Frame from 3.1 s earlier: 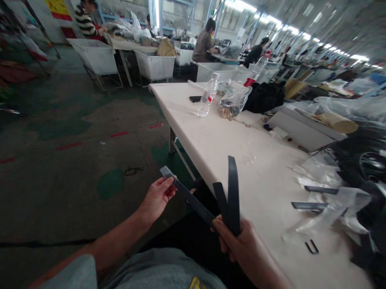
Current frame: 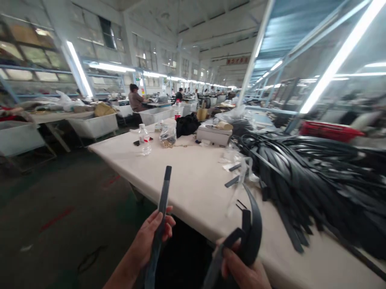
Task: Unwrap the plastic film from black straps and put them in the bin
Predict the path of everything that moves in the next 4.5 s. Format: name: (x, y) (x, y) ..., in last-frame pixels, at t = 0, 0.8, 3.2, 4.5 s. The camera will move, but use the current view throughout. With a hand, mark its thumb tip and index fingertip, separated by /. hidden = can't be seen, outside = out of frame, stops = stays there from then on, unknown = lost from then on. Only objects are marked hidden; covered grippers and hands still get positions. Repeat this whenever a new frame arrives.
black strap bunch: (250, 233) (321, 273) hidden hidden
clear plastic film sleeve: (240, 181) (240, 181) (240, 181) (247, 218)
left hand: (162, 213)/(169, 209) outside outside (252, 249)/(250, 258)

